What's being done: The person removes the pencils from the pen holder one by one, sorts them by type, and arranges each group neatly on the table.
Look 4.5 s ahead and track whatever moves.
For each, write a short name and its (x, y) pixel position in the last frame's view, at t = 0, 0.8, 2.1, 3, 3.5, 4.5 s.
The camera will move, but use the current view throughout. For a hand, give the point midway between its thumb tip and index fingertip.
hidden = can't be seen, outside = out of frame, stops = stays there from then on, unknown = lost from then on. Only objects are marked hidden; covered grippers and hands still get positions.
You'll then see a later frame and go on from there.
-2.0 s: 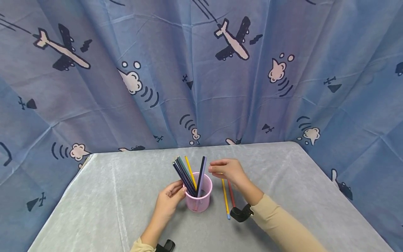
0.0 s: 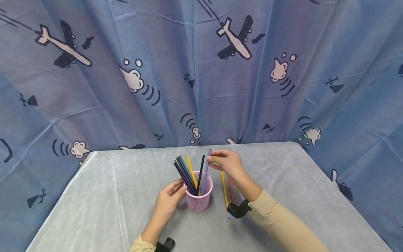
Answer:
purple pencil with pink eraser: (206, 174) (211, 168) (226, 166) (237, 177) (241, 182) (240, 188)
right hand: (215, 156) (222, 148) (235, 145) (244, 154) (245, 158) (242, 167)

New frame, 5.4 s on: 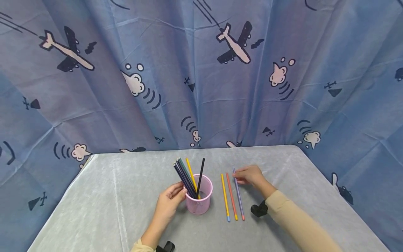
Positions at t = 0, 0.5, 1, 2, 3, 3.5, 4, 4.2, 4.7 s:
right hand: (240, 174) (240, 176) (240, 178) (240, 179) (235, 168) (222, 165) (215, 164) (214, 165) (210, 165)

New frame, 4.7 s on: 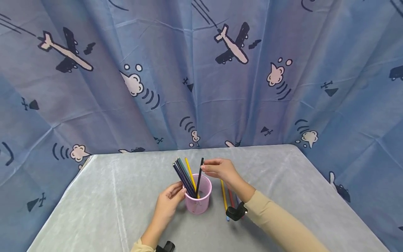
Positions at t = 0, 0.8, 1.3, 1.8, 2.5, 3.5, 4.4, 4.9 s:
black pencil with white eraser: (198, 181) (198, 181) (200, 176) (202, 172) (210, 165) (225, 165) (240, 174) (244, 179)
right hand: (209, 164) (207, 164) (210, 158) (213, 152) (221, 144) (236, 142) (248, 151) (249, 155)

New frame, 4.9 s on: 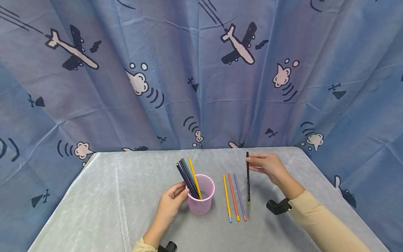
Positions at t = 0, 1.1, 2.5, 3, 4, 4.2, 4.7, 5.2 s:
black pencil with white eraser: (248, 181) (248, 191) (246, 196) stops
right hand: (254, 157) (250, 170) (248, 177) (249, 178) (242, 170) (235, 169) (219, 167) (207, 165)

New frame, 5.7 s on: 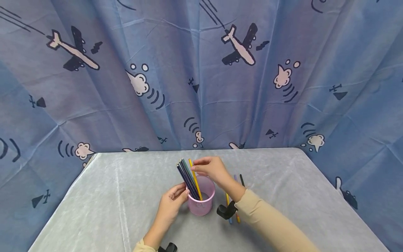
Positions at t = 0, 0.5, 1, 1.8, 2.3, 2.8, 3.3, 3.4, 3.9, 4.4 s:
yellow pencil with blue eraser: (196, 181) (196, 180) (198, 179) (207, 171) (210, 165) (214, 163) (224, 165) (228, 167) (241, 175) (248, 181)
right hand: (199, 165) (197, 167) (201, 163) (212, 153) (215, 145) (221, 143) (231, 146) (233, 147) (245, 154) (251, 160)

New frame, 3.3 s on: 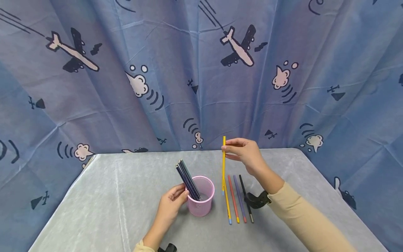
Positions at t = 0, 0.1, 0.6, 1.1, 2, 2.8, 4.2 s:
yellow pencil with blue eraser: (224, 165) (227, 167) (240, 175) (247, 181) (254, 189) (254, 194) (252, 198)
right hand: (230, 146) (232, 147) (244, 154) (250, 160) (256, 170) (255, 176) (254, 182)

